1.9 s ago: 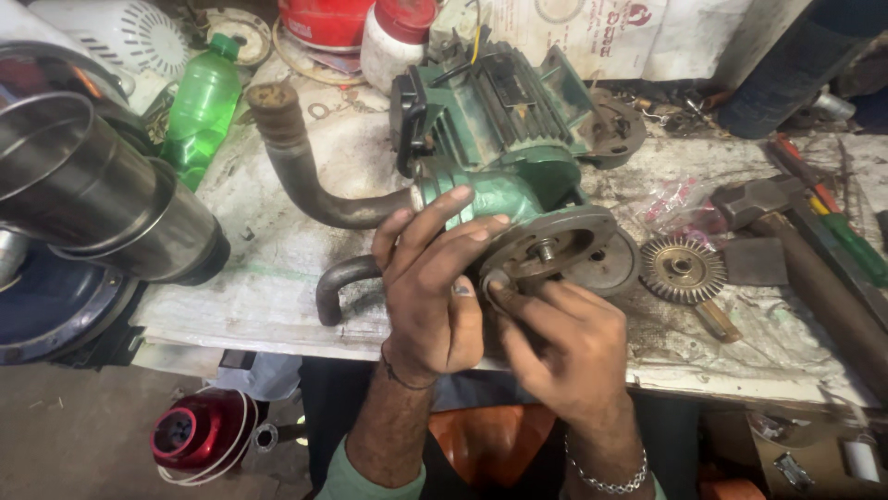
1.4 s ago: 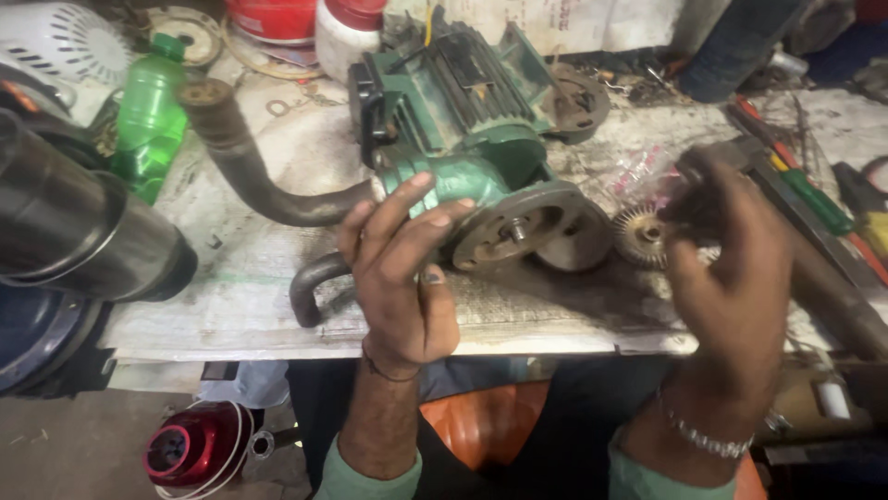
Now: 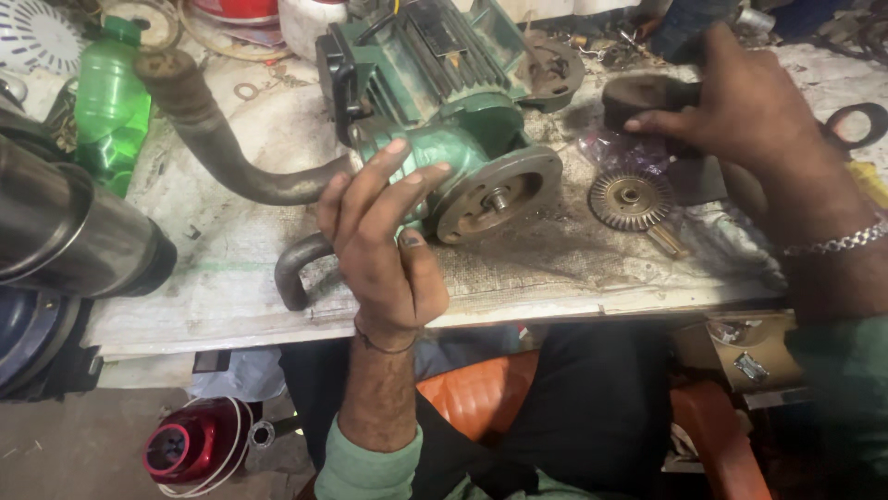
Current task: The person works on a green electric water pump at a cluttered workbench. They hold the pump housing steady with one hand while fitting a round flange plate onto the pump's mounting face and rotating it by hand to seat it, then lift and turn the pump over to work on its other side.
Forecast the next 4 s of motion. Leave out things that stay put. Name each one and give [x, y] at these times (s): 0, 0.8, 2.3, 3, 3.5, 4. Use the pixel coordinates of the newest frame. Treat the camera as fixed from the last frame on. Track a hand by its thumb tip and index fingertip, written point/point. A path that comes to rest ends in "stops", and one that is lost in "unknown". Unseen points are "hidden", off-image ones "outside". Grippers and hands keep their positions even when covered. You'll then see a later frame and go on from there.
green electric water pump: [437, 118] [438, 114] [445, 109] [432, 122] [440, 114] [453, 86]
round metal cover plate: [644, 100] [641, 77] [627, 87] hidden hidden hidden
brass impeller: [629, 197] [629, 197] [648, 91] stops
left hand: [409, 226]/[411, 179] [408, 233]/[413, 184] [410, 234]/[415, 185] [381, 305]/[370, 277] [304, 222]/[325, 185] [352, 183]/[375, 153]
right hand: [633, 129]/[688, 46] [649, 108]/[677, 75] [629, 134]/[674, 73] [485, 173]/[500, 122] [350, 213]/[336, 170] [392, 168]/[385, 122]

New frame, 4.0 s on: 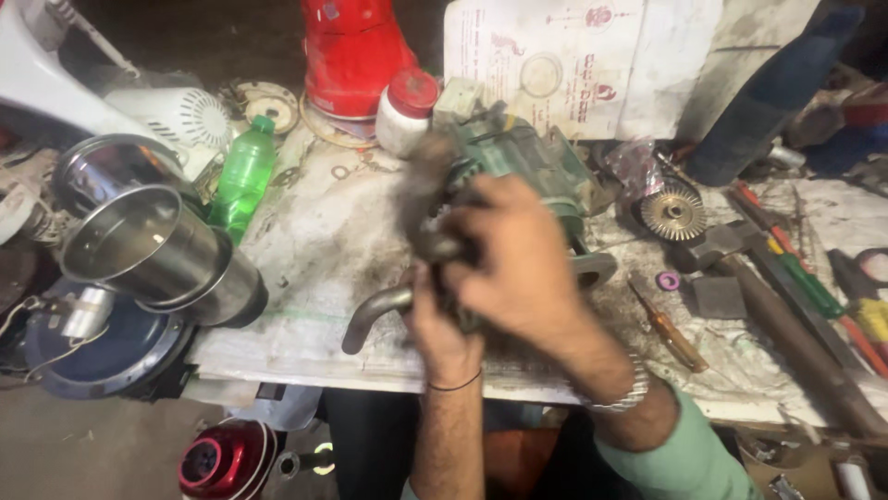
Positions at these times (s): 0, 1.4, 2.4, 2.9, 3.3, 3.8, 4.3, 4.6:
green electric water pump: [506, 201] [512, 244] stops
folded piece of sandpaper: hidden [736, 276] [605, 333] [599, 322] [577, 318] [565, 317] [571, 312] [597, 324]
left hand: [415, 263]/[436, 240] [492, 294]/[462, 210] [428, 289]/[428, 255] [452, 303]/[433, 258] stops
right hand: [452, 266]/[451, 231] [713, 289]/[727, 252] [580, 321]/[606, 299] [587, 327]/[606, 299] [555, 323]/[585, 290] [545, 335]/[573, 295] [556, 337]/[579, 301] [614, 347]/[609, 297]

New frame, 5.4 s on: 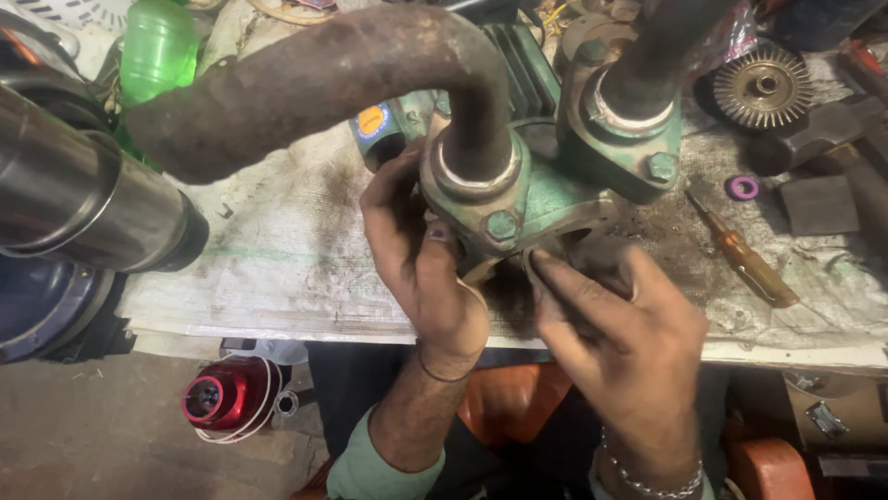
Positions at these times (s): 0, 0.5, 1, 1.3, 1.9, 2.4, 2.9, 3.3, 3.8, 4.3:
folded piece of sandpaper: [551, 261] [562, 264] [550, 271] [595, 270] [558, 254] [482, 280] [459, 304] [550, 253] [515, 265] [478, 283]
left hand: [434, 225]/[417, 165] [445, 229]/[419, 156] [515, 265]/[423, 147] [512, 271]/[400, 125] [486, 255]/[383, 102] [487, 250]/[388, 99] [487, 250]/[388, 98] [486, 250]/[401, 108] [483, 252]/[383, 102] [485, 247]/[383, 103]
right hand: [546, 298]/[551, 252] [537, 285]/[545, 242] [520, 285]/[530, 253] [575, 285]/[590, 248] [524, 284]/[536, 243] [487, 306]/[481, 274] [503, 295]/[492, 271] [504, 277]/[503, 264] [508, 288]/[502, 255] [514, 284]/[502, 256]

